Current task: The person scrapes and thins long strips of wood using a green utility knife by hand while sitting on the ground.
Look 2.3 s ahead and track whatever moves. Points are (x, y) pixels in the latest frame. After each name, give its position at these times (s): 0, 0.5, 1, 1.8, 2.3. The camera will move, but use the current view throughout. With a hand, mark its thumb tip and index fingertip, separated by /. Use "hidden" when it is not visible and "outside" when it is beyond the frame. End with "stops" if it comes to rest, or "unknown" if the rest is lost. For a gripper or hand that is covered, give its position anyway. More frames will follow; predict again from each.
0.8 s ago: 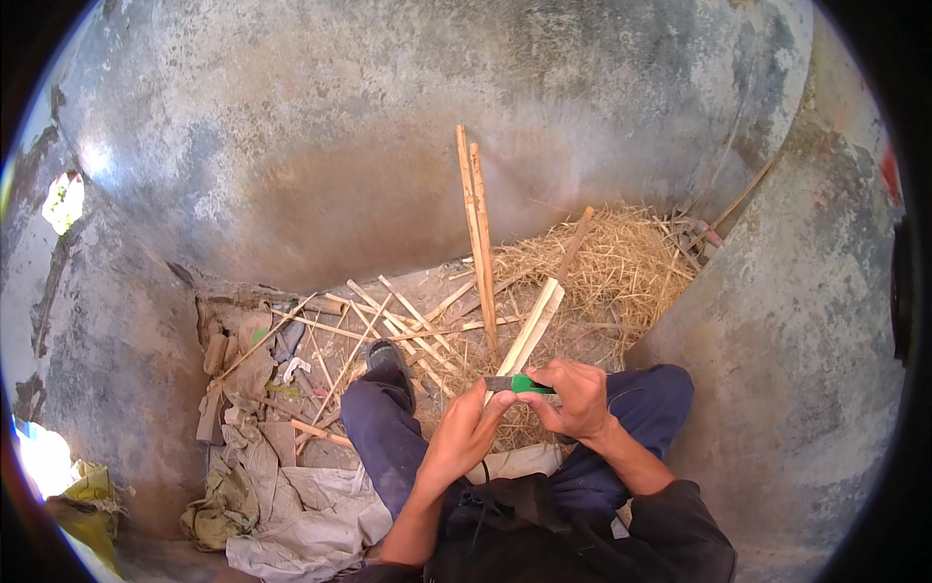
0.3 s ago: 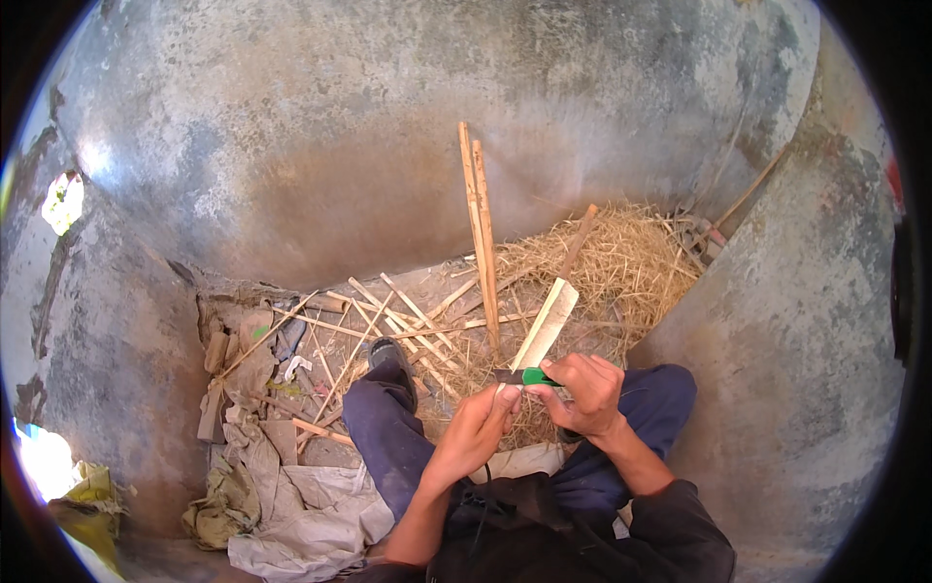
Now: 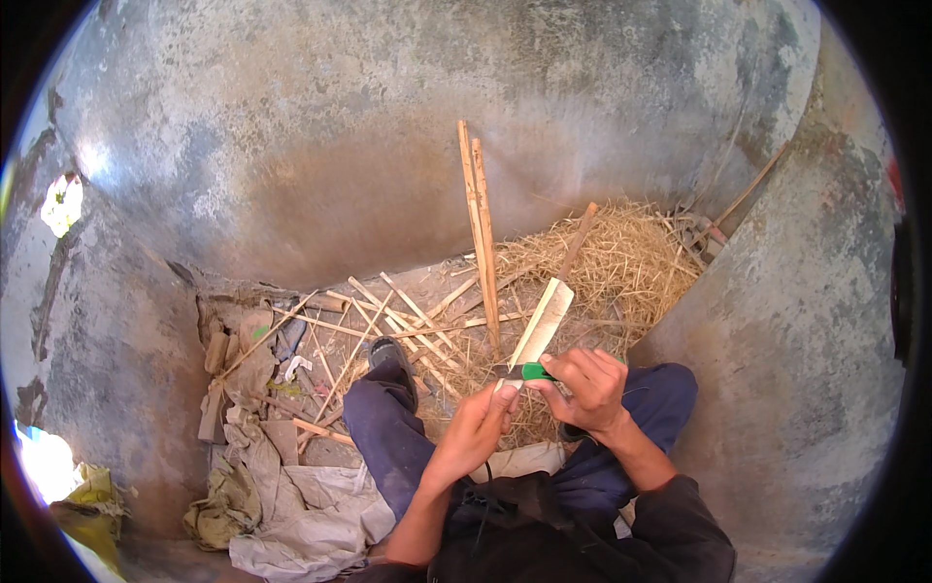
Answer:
green utility knife: (532, 372) (530, 374) (541, 372) (631, 260) (544, 346)
wide pale wood strip: (534, 337) (514, 332) (530, 343) (522, 368) (504, 307)
left hand: (510, 386)/(512, 413) (497, 386)/(492, 400) (504, 394)/(504, 418) (492, 407)/(493, 436) (531, 365)/(525, 347)
right hand: (530, 381)/(544, 362) (519, 387)/(529, 372) (533, 382)/(550, 358) (622, 263)/(634, 261) (547, 338)/(538, 331)

